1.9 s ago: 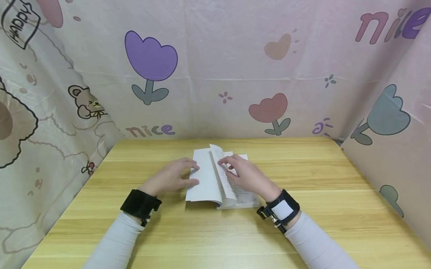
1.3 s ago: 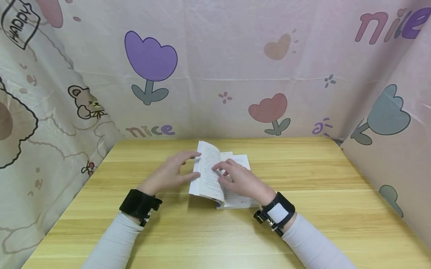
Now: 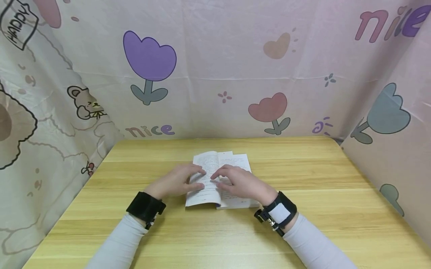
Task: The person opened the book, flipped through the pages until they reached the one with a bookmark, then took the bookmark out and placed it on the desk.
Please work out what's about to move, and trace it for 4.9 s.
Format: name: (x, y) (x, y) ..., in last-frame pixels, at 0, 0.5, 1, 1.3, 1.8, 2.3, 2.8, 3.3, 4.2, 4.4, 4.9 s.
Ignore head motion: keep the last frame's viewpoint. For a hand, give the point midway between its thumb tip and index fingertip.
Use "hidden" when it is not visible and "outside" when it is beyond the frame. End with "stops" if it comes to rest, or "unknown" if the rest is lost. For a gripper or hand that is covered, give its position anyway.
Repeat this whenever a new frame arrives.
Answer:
left hand: (200, 182) (200, 186) (200, 187) (200, 188) (199, 188) (199, 188) (199, 187) (199, 185) (196, 172) (196, 169) (198, 162)
right hand: (209, 184) (227, 176) (245, 177) (247, 178) (246, 181) (245, 175) (236, 164) (228, 165) (218, 173) (216, 175) (210, 177)

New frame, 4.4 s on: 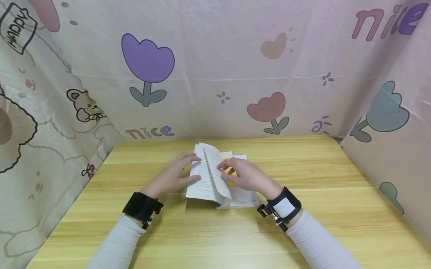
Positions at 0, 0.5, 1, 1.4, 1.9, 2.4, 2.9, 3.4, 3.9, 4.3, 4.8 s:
left hand: (196, 170) (197, 162) (202, 170) (199, 175) (199, 179) (201, 183) (201, 185) stops
right hand: (215, 175) (209, 177) (204, 187) (205, 191) (205, 193) (208, 189) (221, 170) (227, 168) stops

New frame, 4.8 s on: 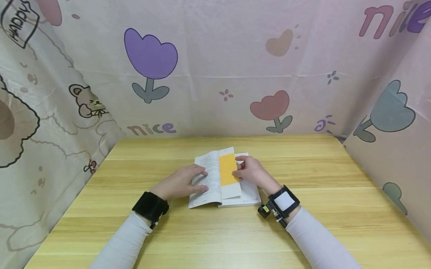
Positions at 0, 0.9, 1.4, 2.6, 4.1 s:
yellow and white bookmark: (229, 172) (229, 169) (232, 164) (261, 146) (282, 156)
right hand: (230, 167) (230, 166) (234, 162) (263, 144) (285, 153)

